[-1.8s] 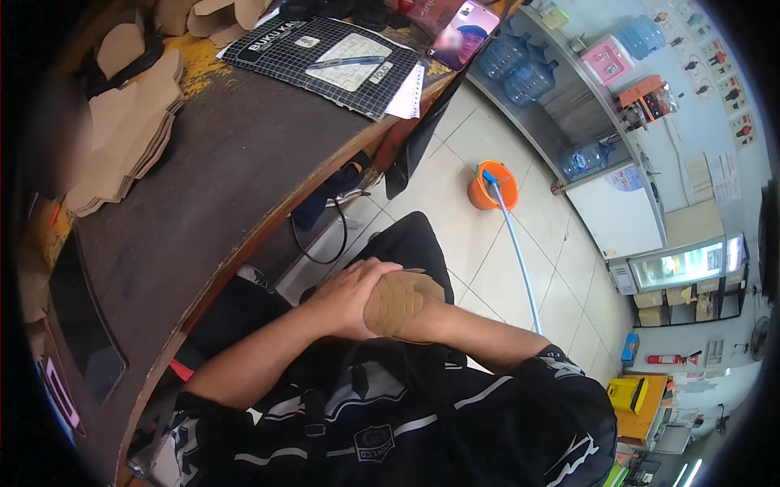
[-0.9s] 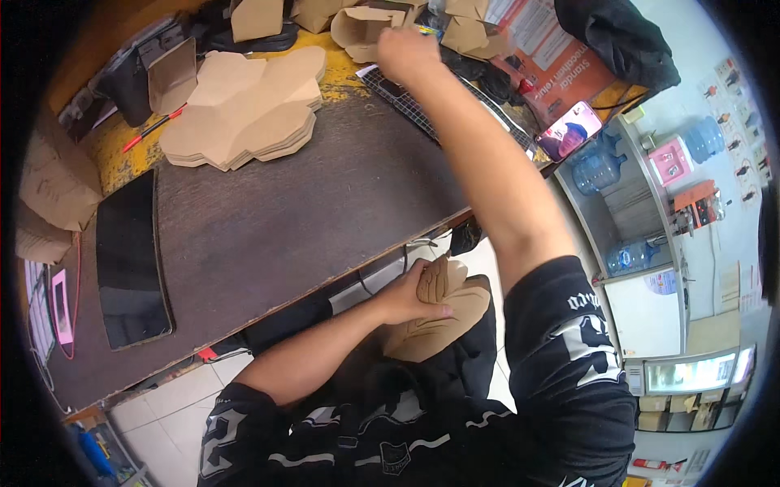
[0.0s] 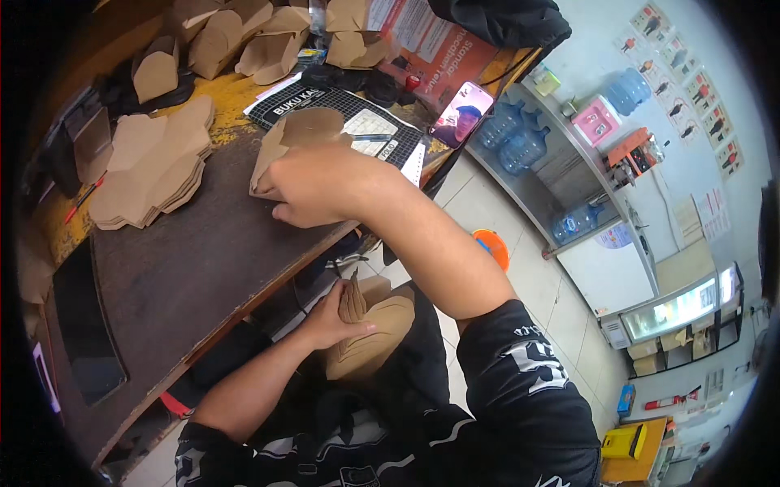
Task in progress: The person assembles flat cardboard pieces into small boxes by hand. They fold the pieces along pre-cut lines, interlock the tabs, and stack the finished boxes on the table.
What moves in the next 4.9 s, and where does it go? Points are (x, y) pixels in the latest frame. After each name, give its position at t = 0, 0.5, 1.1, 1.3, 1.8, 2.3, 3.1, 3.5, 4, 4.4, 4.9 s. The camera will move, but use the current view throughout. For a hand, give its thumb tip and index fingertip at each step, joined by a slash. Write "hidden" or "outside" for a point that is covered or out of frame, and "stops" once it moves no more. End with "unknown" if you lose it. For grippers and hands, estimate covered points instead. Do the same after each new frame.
stack of nested cardboard boxes: (369, 326) (378, 337) (383, 340) (388, 349) (388, 350) (401, 359) (383, 321) (391, 320) (379, 322) (376, 325) (383, 330)
folded brown cardboard box: (296, 144) (424, 278) (431, 325) (438, 339) (435, 341) (430, 347) hidden hidden hidden hidden hidden
folded brown cardboard box: (273, 49) (273, 49) hidden hidden hidden hidden (257, 61) (266, 60) (281, 156) (256, 177) (420, 250)
left hand: (372, 330)/(351, 284) (385, 359)/(368, 293) (386, 377)/(378, 305) (388, 386)/(386, 309) (387, 386)/(390, 311) (391, 390)/(389, 322) (390, 342)/(364, 286) (393, 345)/(370, 289) (388, 336)/(365, 284) (387, 337)/(365, 282) (389, 357)/(362, 293)
right hand: (284, 215)/(279, 195) (447, 302)/(442, 301) (448, 364)/(438, 362) (458, 384)/(434, 374) (433, 366)/(408, 355) (395, 379)/(378, 364) (284, 63)/(278, 44) (309, 40)/(300, 29) (326, 130)/(313, 106) (303, 191)/(280, 159) (449, 274)/(440, 265)

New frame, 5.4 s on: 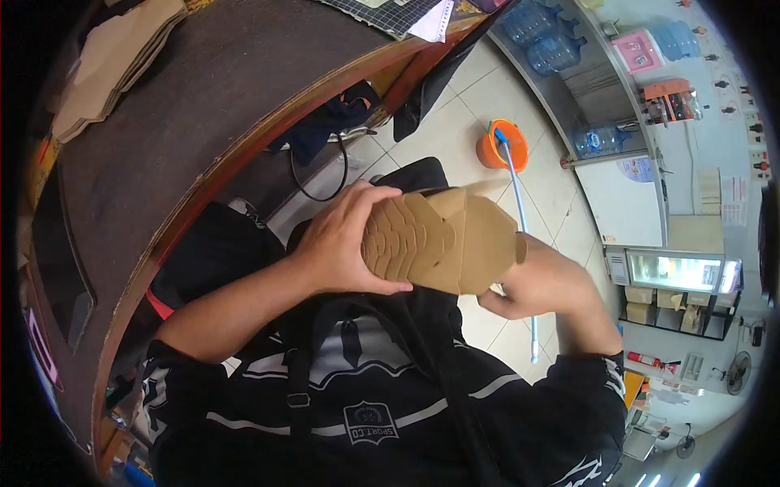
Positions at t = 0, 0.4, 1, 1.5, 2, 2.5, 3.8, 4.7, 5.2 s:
stack of nested cardboard boxes: (402, 240) (411, 261) (413, 253) (408, 257) (402, 244) (399, 244) (411, 230) (404, 204) (396, 206)
folded brown cardboard box: (475, 241) (484, 264) (450, 233) hidden hidden hidden hidden hidden hidden
folded brown cardboard box: outside outside outside outside outside outside outside outside (206, 26)
left hand: (401, 282)/(397, 191) (402, 298)/(409, 210) (410, 300)/(416, 207) (393, 296)/(406, 206) (381, 290)/(386, 192) (375, 291)/(381, 194) (390, 277)/(388, 184) (396, 246)/(388, 163) (391, 240)/(381, 160)
right hand: (486, 296)/(467, 278) (448, 288)/(418, 268) (395, 286)/(372, 262) (401, 264)/(394, 248) (440, 226)/(443, 182) (438, 207)/(450, 193) (466, 120)/(446, 70) unknown

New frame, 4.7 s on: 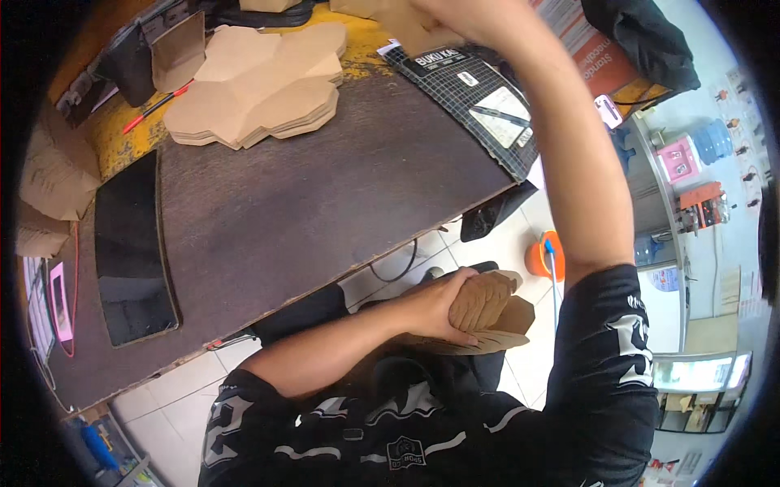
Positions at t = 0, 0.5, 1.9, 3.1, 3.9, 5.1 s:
stack of nested cardboard boxes: (484, 313) (478, 314) (482, 355) (488, 300) (494, 300) (476, 301)
folded brown cardboard box: (408, 21) (443, 161) (517, 363) hidden hidden hidden
folded brown cardboard box: hidden hidden hidden hidden (457, 8) (471, 153)
left hand: (470, 346)/(478, 276) (468, 340)/(472, 272) (467, 388)/(491, 321) (478, 333)/(472, 268) (483, 328)/(473, 262) (476, 324)/(465, 259)
right hand: outside (442, 186)/(412, 111) (478, 379)/(463, 354) (479, 48)/(492, 24) (473, 25)/(475, 14) (515, 184)/(505, 158)

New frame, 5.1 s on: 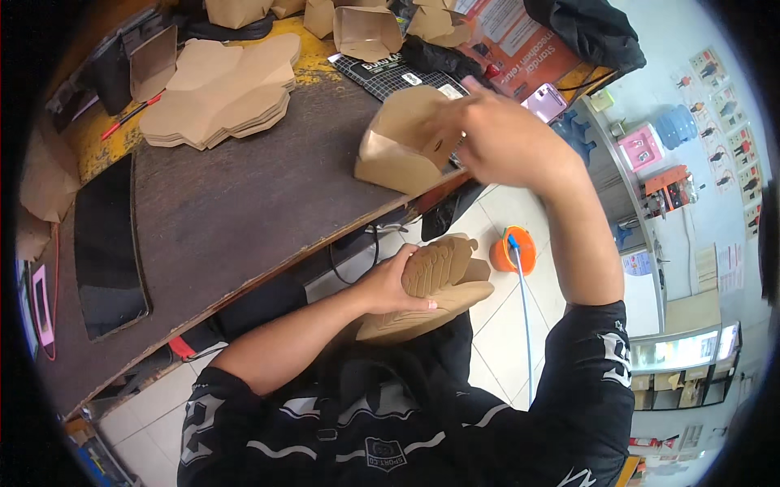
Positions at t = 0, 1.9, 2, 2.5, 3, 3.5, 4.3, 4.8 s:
stack of nested cardboard boxes: (433, 289) (437, 312) (445, 309) (443, 313) (439, 313) (440, 324) (445, 297) (432, 285)
folded brown cardboard box: (406, 141) (509, 283) (559, 262) (534, 294) (501, 318) (476, 328) hidden hidden
left hand: (434, 310)/(419, 250) (432, 347)/(437, 271) (432, 349)/(438, 273) (425, 352)/(435, 274) (426, 349)/(436, 274) (428, 361)/(438, 292) (442, 332)/(430, 271) (438, 302)/(413, 254)
right hand: (449, 165)/(438, 143) (495, 319)/(483, 303) (548, 282)/(522, 261) (517, 312)/(499, 290) (482, 347)/(466, 329) (430, 346)/(420, 322) (494, 265)/(476, 257) (390, 16)/(389, 6)

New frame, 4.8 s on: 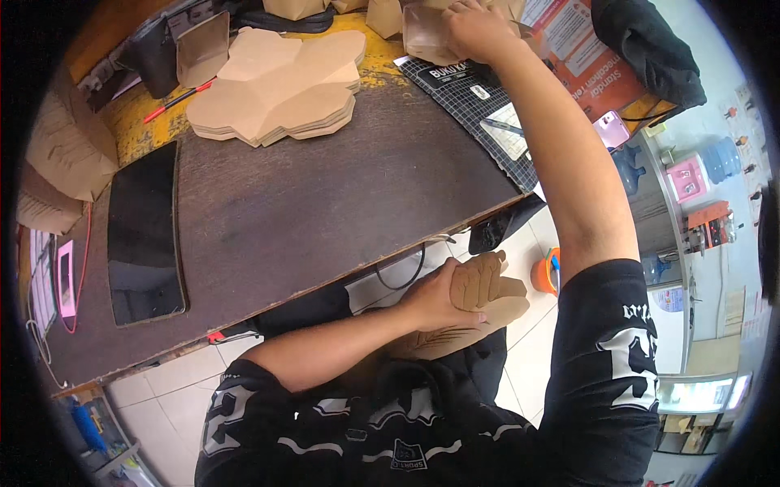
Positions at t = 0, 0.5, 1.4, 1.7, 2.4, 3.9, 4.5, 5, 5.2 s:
stack of nested cardboard boxes: (475, 304) (480, 304) (467, 320) (483, 345) (491, 347) (494, 298) (479, 303) (476, 315) (483, 342)
folded brown cardboard box: (429, 33) (448, 97) (545, 317) (550, 357) (532, 346) hidden hidden hidden hidden
folded brown cardboard box: (384, 16) (384, 16) hidden hidden hidden (400, 20) (461, 119) (577, 310) (572, 344)
left hand: (480, 322)/(459, 270) (485, 326)/(466, 269) (467, 357)/(469, 278) (467, 381)/(488, 307) (477, 379)/(493, 309) (492, 324)/(477, 261) (487, 319)/(470, 256) (472, 360)/(472, 282) (472, 381)/(489, 304)
right hand: (450, 22)/(448, 11) (490, 114)/(493, 91) (541, 362)/(543, 353) (565, 401)/(537, 377) (481, 370)/(473, 340) (460, 13)/(452, 10) (462, 152)/(456, 140) (553, 354)/(529, 328) (549, 382)/(511, 367)

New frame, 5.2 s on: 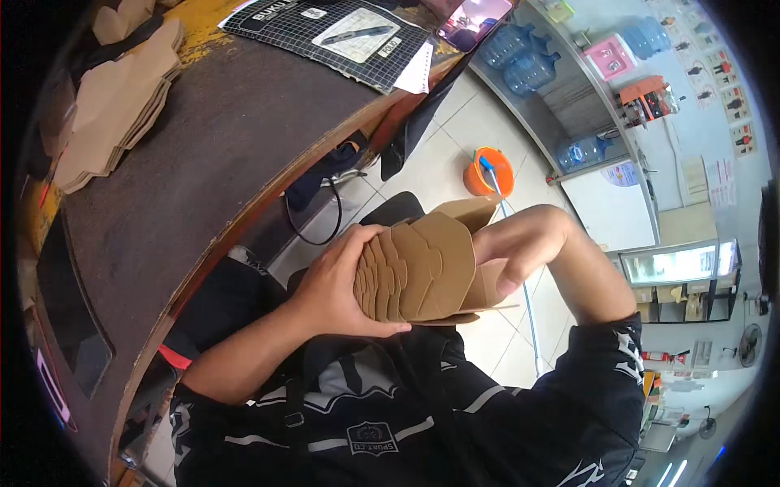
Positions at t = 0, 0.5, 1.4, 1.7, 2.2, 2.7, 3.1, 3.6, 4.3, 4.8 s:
stack of nested cardboard boxes: (396, 275) (406, 271) (385, 207) (391, 206) (377, 235) (376, 248) (388, 238) (391, 242) (388, 236) (383, 240)
folded brown cardboard box: hidden hidden (122, 31) outside (477, 165) (483, 194) (531, 188) (447, 173) (441, 182) (452, 195)
left hand: (402, 322)/(386, 230) (410, 311)/(390, 229) (397, 225)/(351, 180) (401, 231)/(364, 176) (395, 268)/(363, 181) (378, 292)/(359, 193) (390, 282)/(357, 189) (402, 283)/(367, 189) (401, 279)/(362, 187) (398, 282)/(358, 191)
right hand: (484, 304)/(431, 297) (405, 303)/(376, 280) unknown

